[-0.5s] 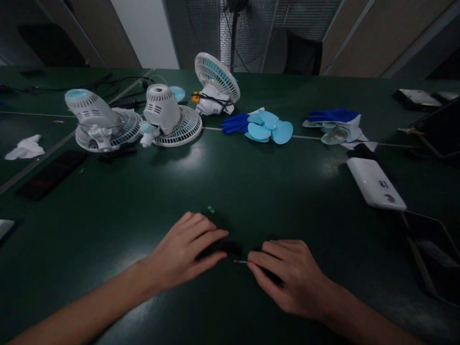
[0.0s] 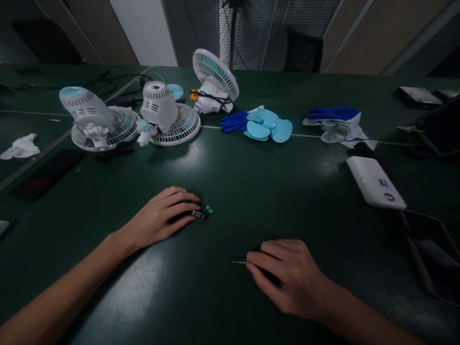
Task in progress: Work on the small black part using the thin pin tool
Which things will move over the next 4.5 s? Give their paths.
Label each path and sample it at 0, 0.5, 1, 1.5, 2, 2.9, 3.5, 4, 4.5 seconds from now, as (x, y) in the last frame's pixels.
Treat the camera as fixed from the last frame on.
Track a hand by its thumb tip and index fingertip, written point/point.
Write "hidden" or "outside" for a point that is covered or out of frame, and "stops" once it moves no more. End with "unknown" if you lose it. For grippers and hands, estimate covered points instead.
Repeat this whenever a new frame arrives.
small black plastic part: (199, 214) (201, 213) (165, 202) (133, 193) (105, 185) stops
tiny green circuit board: (209, 209) (209, 210) hidden hidden hidden hidden hidden (103, 182) hidden
left hand: (192, 218)/(203, 210) (193, 220)/(209, 201) (136, 193)/(144, 178) (121, 182)/(124, 171) unknown

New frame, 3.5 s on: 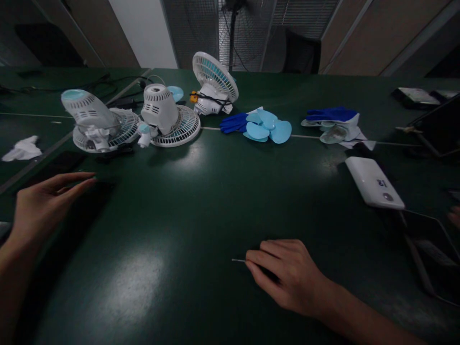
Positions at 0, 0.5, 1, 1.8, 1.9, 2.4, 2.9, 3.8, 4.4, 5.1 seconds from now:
thin black-handled screwdriver: (257, 267) (258, 267) (258, 267) (263, 256) (263, 256) (260, 255) stops
small black plastic part: (105, 186) (105, 186) (107, 185) (231, 240) (231, 241) (227, 242) (227, 243) (228, 247) (196, 218) (113, 179)
tiny green circuit board: hidden (104, 183) hidden hidden hidden (228, 243) (228, 244) hidden hidden (103, 183)
left hand: (97, 185)/(92, 178) (99, 191)/(99, 181) (102, 194)/(105, 185) (222, 249)/(232, 241) (225, 251)/(234, 242) (228, 251)/(234, 242) (228, 253)/(235, 244) (227, 255)/(235, 243) (185, 221)/(197, 213) (102, 188)/(99, 182)
right hand: (253, 262)/(247, 264) (252, 263)/(245, 264) (252, 264)/(246, 265) (257, 251)/(249, 251) (257, 251)/(250, 250) (255, 252)/(247, 250) stops

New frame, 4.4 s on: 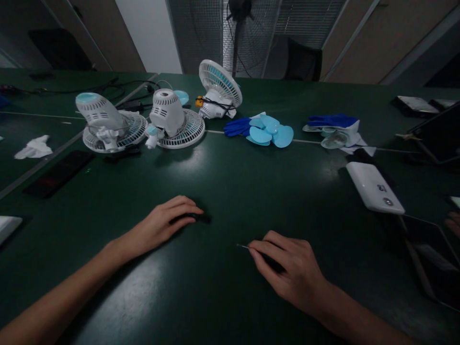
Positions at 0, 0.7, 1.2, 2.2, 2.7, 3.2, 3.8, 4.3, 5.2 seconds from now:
small black plastic part: (201, 218) (121, 178) (119, 179) (119, 179) (119, 179) (125, 178) (229, 246) stops
tiny green circuit board: hidden (111, 182) (115, 180) (121, 175) (121, 173) (126, 175) (235, 247) (233, 248) (225, 245)
left hand: (190, 220)/(202, 213) (110, 186)/(107, 180) unknown

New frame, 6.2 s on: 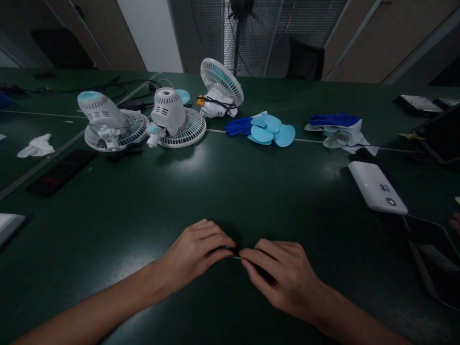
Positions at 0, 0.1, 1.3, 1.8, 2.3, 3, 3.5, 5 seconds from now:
thin black-handled screwdriver: (255, 266) (255, 266) hidden (274, 239) (270, 240) (271, 239) (269, 241) (268, 256)
small black plastic part: (234, 250) (234, 249) (118, 181) (118, 184) (118, 184) (120, 182) (148, 192) (234, 249)
left hand: (230, 256)/(235, 250) (229, 256)/(230, 254) (112, 188)/(108, 179) (111, 183)/(110, 172) (115, 184)/(112, 175) (122, 186)/(116, 178) (151, 197)/(148, 189) (235, 257)/(241, 250)

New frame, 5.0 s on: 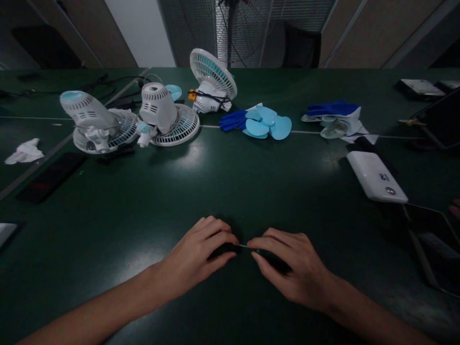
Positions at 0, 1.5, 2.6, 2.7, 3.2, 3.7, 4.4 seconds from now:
small black plastic part: (230, 248) (113, 188) (113, 188) (113, 188) (113, 188) (113, 188) (123, 185)
left hand: (232, 256)/(238, 248) (99, 206)/(96, 199) (86, 194)/(85, 185) (85, 192)/(84, 184) (86, 189)/(84, 179) (109, 189)/(104, 182) (123, 192)/(121, 181)

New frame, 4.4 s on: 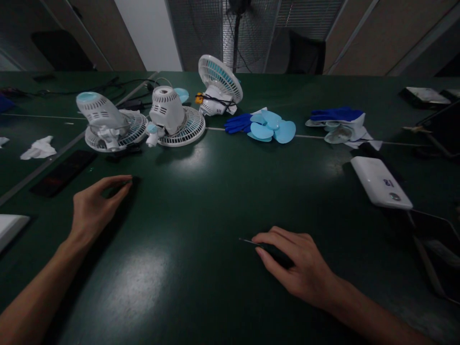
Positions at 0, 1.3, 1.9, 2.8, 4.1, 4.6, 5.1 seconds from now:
thin black-handled screwdriver: (267, 248) (267, 247) (265, 252) (267, 252) hidden hidden (220, 328)
small black plastic part: (132, 182) (133, 181) (231, 242) (232, 244) (146, 182) (132, 181) (133, 182)
left hand: (132, 188)/(130, 178) (137, 185)/(132, 179) (232, 248)/(239, 241) (234, 252)/(239, 244) (143, 188)/(138, 180) (122, 186)/(126, 177) unknown

